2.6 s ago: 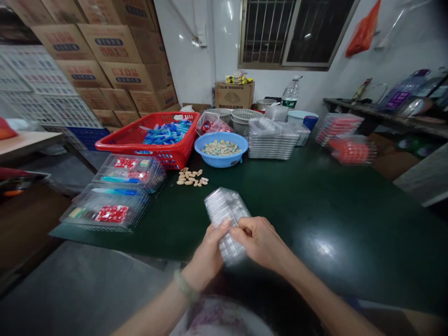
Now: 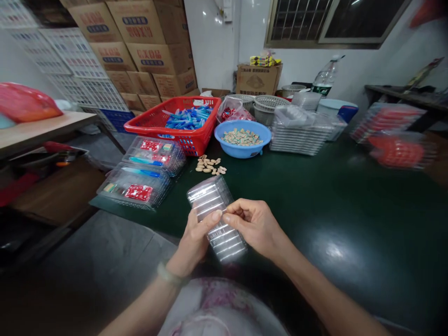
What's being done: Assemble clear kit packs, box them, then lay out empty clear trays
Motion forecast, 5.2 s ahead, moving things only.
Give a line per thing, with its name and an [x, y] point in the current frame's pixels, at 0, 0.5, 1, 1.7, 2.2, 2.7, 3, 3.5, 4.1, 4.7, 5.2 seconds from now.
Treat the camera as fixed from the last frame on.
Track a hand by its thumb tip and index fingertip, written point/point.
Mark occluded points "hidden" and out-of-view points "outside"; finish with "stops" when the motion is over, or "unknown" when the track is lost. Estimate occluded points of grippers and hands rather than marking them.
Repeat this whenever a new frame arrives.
stack of clear plastic trays: [217, 219] [220, 225] [226, 225] [187, 191] [198, 205] [198, 205] [198, 205] [202, 203] [198, 199] [227, 207] [224, 216]
clear plastic tray: hidden hidden hidden [272, 212] [281, 218] [267, 206] [274, 213] [290, 163] [279, 169] stops
right hand: [223, 218]/[224, 223] [223, 222]/[237, 234] [230, 221]/[242, 232] [297, 200]/[298, 215] [308, 210]/[302, 222] [301, 210]/[294, 209] [294, 223]/[286, 218] [299, 178]/[299, 176] [286, 182]/[283, 175] [231, 216]/[240, 225] [232, 223]/[243, 239]

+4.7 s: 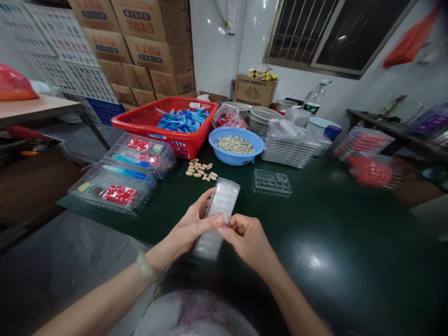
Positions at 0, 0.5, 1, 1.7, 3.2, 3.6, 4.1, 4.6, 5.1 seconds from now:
stack of clear plastic trays: [217, 217] [212, 227] [213, 230] [222, 229] [228, 226] [225, 239] [227, 238] [220, 229] [197, 208]
clear plastic tray: hidden hidden hidden hidden hidden hidden hidden [246, 232] [273, 239]
left hand: [225, 214]/[220, 191] [225, 225]/[222, 195] [223, 232]/[226, 195] [227, 233]/[230, 194] [227, 216]/[222, 199] [231, 225]/[229, 214] [234, 233]/[231, 217] [228, 226]/[222, 211] [200, 208]/[193, 201]
right hand: [220, 227]/[228, 237] [220, 235]/[231, 252] [222, 240]/[234, 257] [228, 240]/[240, 257] [230, 226]/[239, 234] [230, 235]/[238, 250] [234, 240]/[244, 254] [264, 239]/[272, 255] [303, 263]/[300, 263]

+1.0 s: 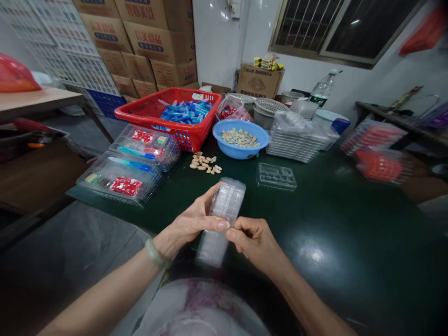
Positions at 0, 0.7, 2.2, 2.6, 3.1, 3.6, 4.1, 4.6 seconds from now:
stack of clear plastic trays: [221, 221] [229, 220] [235, 217] [232, 230] [234, 229] [227, 221] [203, 200] [200, 203]
clear plastic tray: hidden hidden hidden hidden hidden [255, 224] [278, 231] [282, 226]
left hand: [230, 224]/[232, 187] [234, 225]/[236, 186] [233, 208]/[227, 191] [237, 216]/[235, 206] [240, 224]/[237, 209] [234, 218]/[228, 203] [205, 200]/[198, 193] [202, 204]/[196, 198]
right hand: [228, 231]/[240, 248] [234, 231]/[246, 248] [236, 218]/[245, 226] [236, 227]/[244, 241] [240, 232]/[250, 244] [270, 231]/[278, 246] [308, 255]/[304, 255] [286, 248]/[277, 237]

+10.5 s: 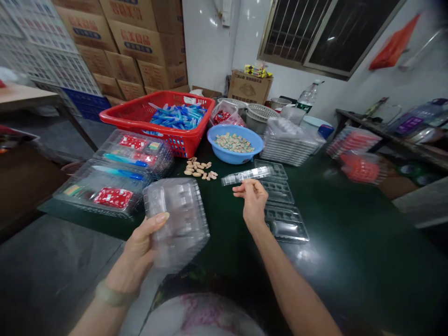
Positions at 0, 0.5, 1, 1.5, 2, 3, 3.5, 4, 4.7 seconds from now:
stack of clear plastic trays: [176, 222] [170, 222] [169, 225] [166, 230] [188, 222] [207, 222] [165, 208] [159, 212] [184, 217]
clear plastic tray: [246, 175] [230, 186] [231, 187] [233, 178] [232, 175] stops
clear plastic tray: hidden hidden hidden hidden hidden hidden [236, 233] [229, 199] [232, 196]
left hand: [173, 218]/[172, 213] [167, 219]/[165, 214] [162, 224]/[164, 220] [161, 227]/[161, 216] [189, 212]/[187, 201] [224, 226]/[202, 185] [161, 209]/[165, 201] [151, 214]/[157, 205] [182, 215]/[179, 208]
right hand: [245, 181]/[241, 184] [230, 198]/[230, 189] [228, 197]/[219, 194] [230, 183]/[224, 184] [222, 184]/[219, 180] [221, 234]/[226, 243] [245, 241]/[247, 257] [231, 213]/[230, 215] [229, 211]/[228, 207]

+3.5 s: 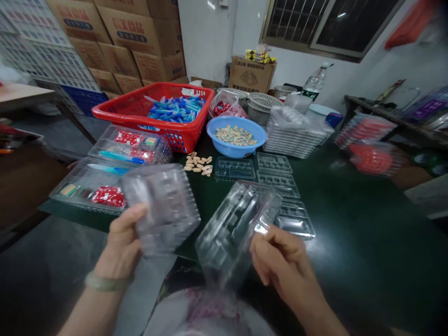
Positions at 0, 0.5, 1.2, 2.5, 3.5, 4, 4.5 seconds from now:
stack of clear plastic trays: [161, 207] [155, 211] [182, 216] [190, 238] [171, 226] [150, 221] [198, 208]
clear plastic tray: [237, 233] [230, 194] [233, 192] [239, 199] stops
clear plastic tray: hidden hidden hidden [217, 237] [239, 243] [236, 239] [239, 237]
left hand: [156, 209]/[162, 200] [146, 215]/[153, 204] [179, 215]/[177, 206] [195, 240]/[194, 200] [170, 225]/[168, 219] [157, 224]/[147, 212] [209, 201]/[197, 184]
right hand: [246, 242]/[249, 258] [232, 210]/[231, 212] [231, 206]/[230, 202] [224, 266]/[239, 287] [235, 272]/[217, 285] [238, 260]/[232, 253] [314, 208]/[316, 195]

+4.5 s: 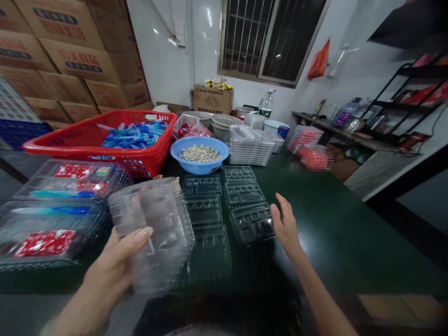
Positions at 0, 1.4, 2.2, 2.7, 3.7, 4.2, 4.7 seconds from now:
stack of clear plastic trays: [154, 233] [232, 217] [204, 208] [188, 199] [208, 230] [206, 235] [203, 236]
left hand: [162, 224]/[156, 210] [252, 219]/[225, 177] [208, 199]/[206, 193] [196, 189]/[191, 180] [216, 224]/[215, 194] [198, 210]/[210, 212] [204, 208]/[212, 214]
right hand: [271, 210]/[273, 198] [245, 232]/[243, 237] [298, 189]/[300, 195] [295, 180]/[298, 185] [217, 237]/[226, 242] [196, 240]/[214, 241] [199, 234]/[211, 239]

